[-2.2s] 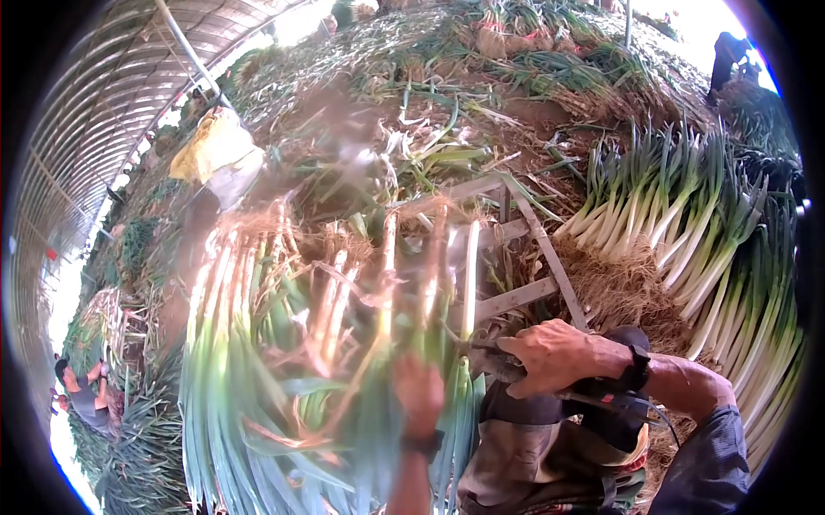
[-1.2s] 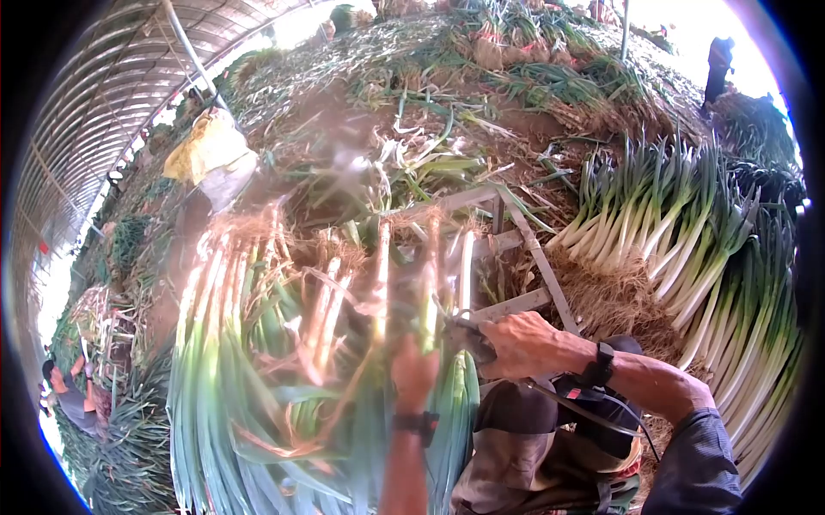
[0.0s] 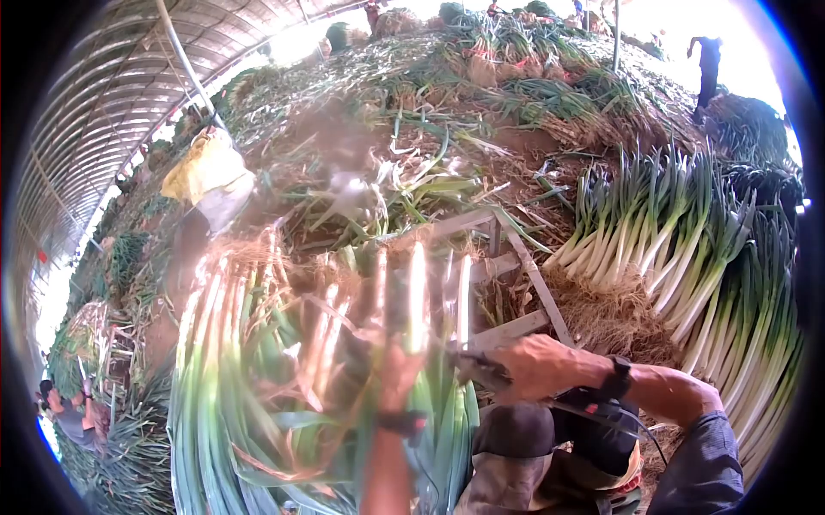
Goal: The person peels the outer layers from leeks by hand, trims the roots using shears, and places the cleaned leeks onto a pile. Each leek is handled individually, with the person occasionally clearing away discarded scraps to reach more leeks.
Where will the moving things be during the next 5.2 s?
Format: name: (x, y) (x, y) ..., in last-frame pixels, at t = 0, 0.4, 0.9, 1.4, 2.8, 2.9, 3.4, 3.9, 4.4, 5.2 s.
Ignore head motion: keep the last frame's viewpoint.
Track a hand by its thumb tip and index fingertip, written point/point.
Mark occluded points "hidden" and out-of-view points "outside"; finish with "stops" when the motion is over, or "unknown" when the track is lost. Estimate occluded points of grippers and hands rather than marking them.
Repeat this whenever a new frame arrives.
handheld trimming tool with hose: (482, 368) (499, 361) (475, 396) (448, 419) (414, 313) (421, 329) (438, 383) (408, 438) (406, 462) (382, 456)
leek: (416, 363) (433, 380) (421, 411) stops
leek: (375, 363) (375, 363) (375, 363) (382, 388) (385, 368) (384, 369) (421, 384) (403, 413) stops
left hand: (423, 350)/(405, 336) (438, 377)/(425, 379) (425, 403)/(421, 400) (419, 421)/(405, 409) (396, 368)/(382, 362) (397, 369)/(382, 365) (421, 406)/(407, 400) (347, 435)/(332, 406) (251, 431)/(253, 417) (314, 447)/(302, 438)
right hand: (494, 394)/(488, 364) (512, 393)/(506, 354) (494, 421)/(478, 392) (471, 438)/(468, 408) (424, 326)/(426, 314) (438, 343)/(430, 330) (467, 408)/(460, 376) (441, 471)/(433, 433) (439, 484)/(421, 451) (400, 467)/(384, 459)

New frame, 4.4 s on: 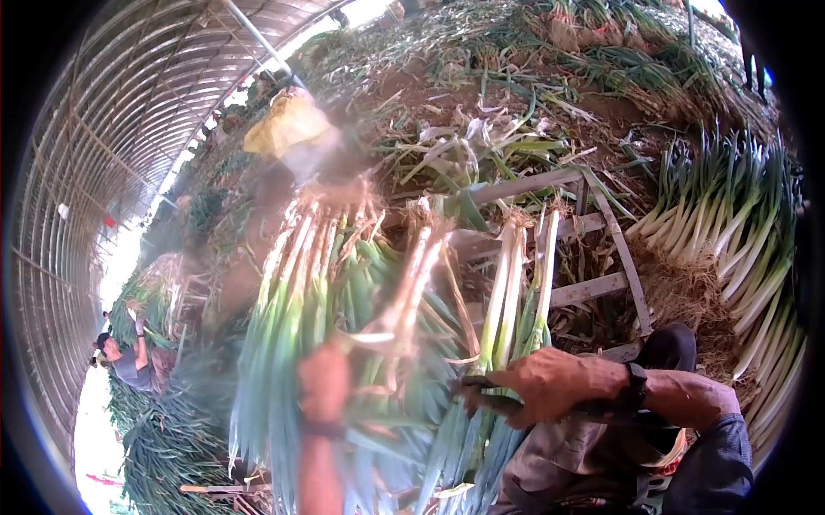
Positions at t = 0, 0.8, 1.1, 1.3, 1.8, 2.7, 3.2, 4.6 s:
handheld trimming tool with hose: (485, 395) (463, 387) (462, 388) (462, 371) (466, 326) (508, 364) (488, 298) (463, 374)
leek: (404, 337) (404, 337) (404, 337) (401, 338) (409, 334) (445, 336) (461, 332) (461, 332)
leek: (391, 322) (391, 322) (391, 322) (391, 322) (391, 322) (391, 322) (403, 307) (397, 329)
left hand: (330, 361)/(334, 348) (391, 381)/(381, 370) (400, 376)/(385, 358) (405, 362)/(391, 346) (413, 353)/(400, 342) (432, 331)/(425, 317) (426, 300)/(418, 289) (389, 359)/(375, 346)
right hand: (511, 421)/(500, 386) (478, 400)/(463, 391) (476, 422)/(479, 382) (473, 384)/(472, 370) (477, 352)/(480, 332) (529, 389)/(528, 363) (498, 323)/(508, 307) (478, 409)/(483, 366)

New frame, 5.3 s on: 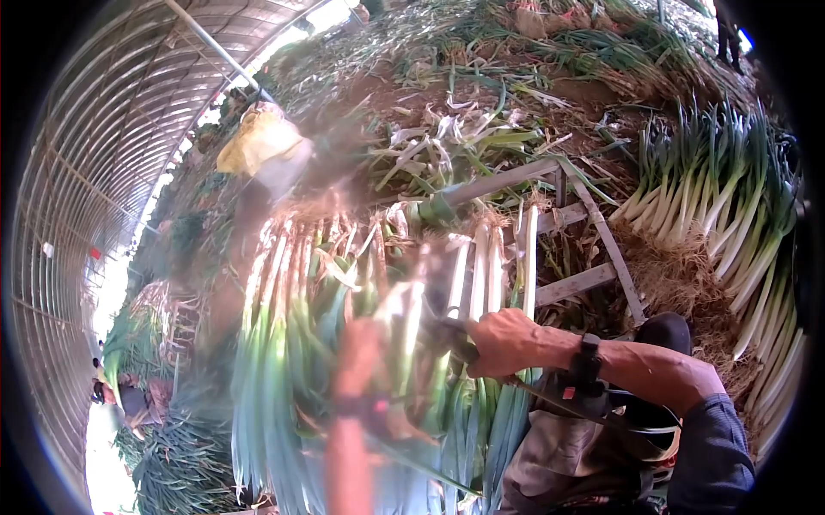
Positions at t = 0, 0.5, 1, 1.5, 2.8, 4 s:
handheld trimming tool with hose: (454, 339) (442, 308) (446, 313) (480, 337) (430, 366) (420, 298)
leek: (405, 358) (404, 355) (408, 341) (431, 350) stops
leek: hidden hidden (382, 312) (382, 312) (379, 335) (400, 345)
left hand: (378, 323)/(382, 334) (339, 298)/(327, 275) (420, 347)/(405, 335) (438, 346)/(428, 337) (404, 354)/(385, 350) (414, 369)/(400, 366)
right hand: (472, 373)/(451, 329) (454, 324)/(448, 308) (467, 338)/(463, 322) (504, 373)/(505, 339) (459, 392)/(441, 366) (441, 317)/(443, 304)

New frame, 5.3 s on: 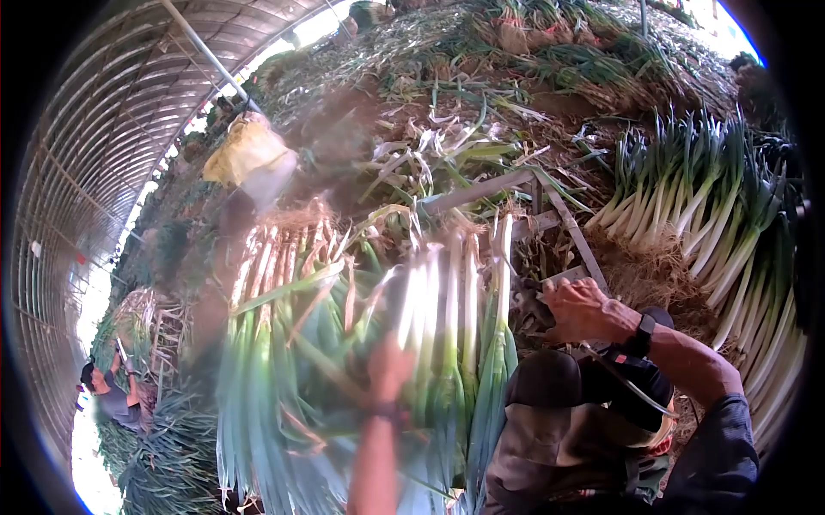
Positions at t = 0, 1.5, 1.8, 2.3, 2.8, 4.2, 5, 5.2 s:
bunch of peeled leeks: hidden (457, 331) (453, 332) (459, 328) (450, 319) (462, 339) (441, 368) (422, 386)
handful of leek peelings: hidden hidden hidden hidden hidden (507, 290) (549, 161) (564, 284)
left hand: (412, 349)/(397, 342) (449, 330)/(407, 307) (449, 327)/(414, 315) (453, 340)/(437, 314) (485, 332)/(429, 299) (486, 356)/(468, 332) (464, 391)/(446, 373) (447, 396)/(428, 377)
right hand: (558, 340)/(555, 290) (502, 314)/(490, 315) (477, 325)/(476, 326) (482, 316)/(467, 314) (458, 322)/(473, 319) (481, 295)/(469, 277) (577, 103)/(547, 102) (546, 255)/(528, 256)

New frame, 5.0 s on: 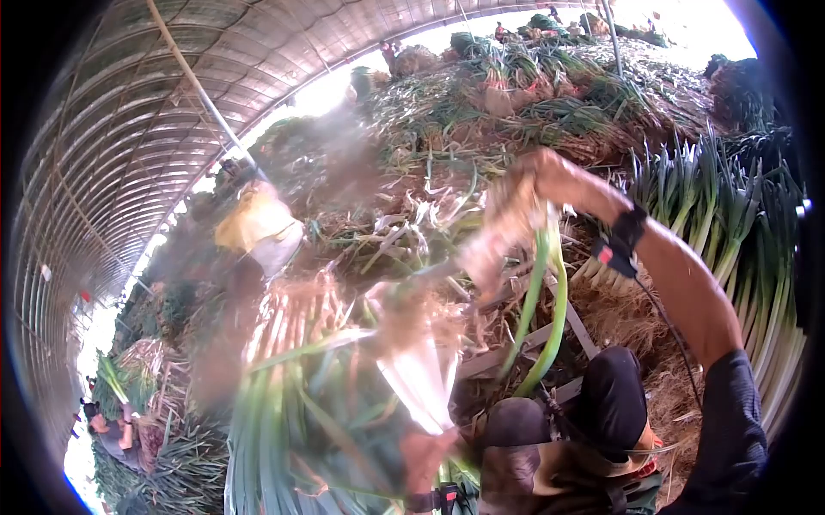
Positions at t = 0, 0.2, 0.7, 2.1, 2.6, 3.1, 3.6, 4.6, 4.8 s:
bunch of peeled leeks: (432, 415) (415, 429) (427, 436) (394, 465) (389, 471) (389, 461) (412, 453) (329, 444) (346, 391)
handful of leek peelings: (516, 232) (528, 336) (471, 386) (469, 389) (437, 234) (406, 248) (425, 272) hidden hidden
left hand: (452, 433)/(437, 419) (436, 437)/(420, 422) (455, 450)/(442, 429) (422, 474)/(388, 442) (408, 485)/(382, 461) (412, 467)/(391, 447) (431, 460)/(414, 443) (336, 439)/(315, 413) (346, 378)/(334, 346)
right hand: (532, 179)/(506, 183) (510, 314)/(494, 317) (425, 325)/(415, 322) (453, 372)/(431, 363) (423, 179)/(414, 177) (437, 248)/(419, 244) (391, 337)/(378, 332) (446, 424)/(414, 366) (353, 441)/(326, 376)

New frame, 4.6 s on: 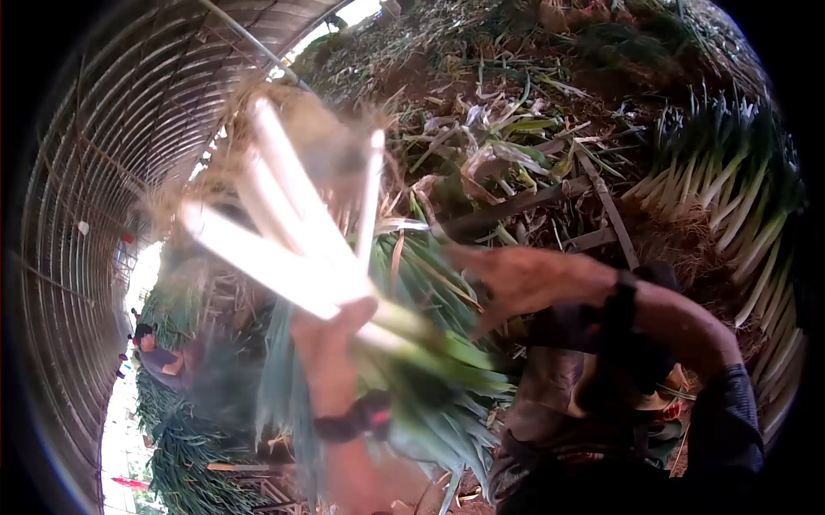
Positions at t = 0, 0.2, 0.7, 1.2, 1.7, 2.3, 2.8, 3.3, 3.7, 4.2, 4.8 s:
bunch of peeled leeks: (358, 309) (380, 237) hidden (597, 247) (601, 268) (614, 249) (609, 250) (577, 242) (589, 248) (595, 255) (592, 257)
left hand: (365, 302)/(347, 275) (380, 215)/(371, 188) unknown
right hand: (485, 301)/(457, 235) (382, 298)/(360, 225) unknown

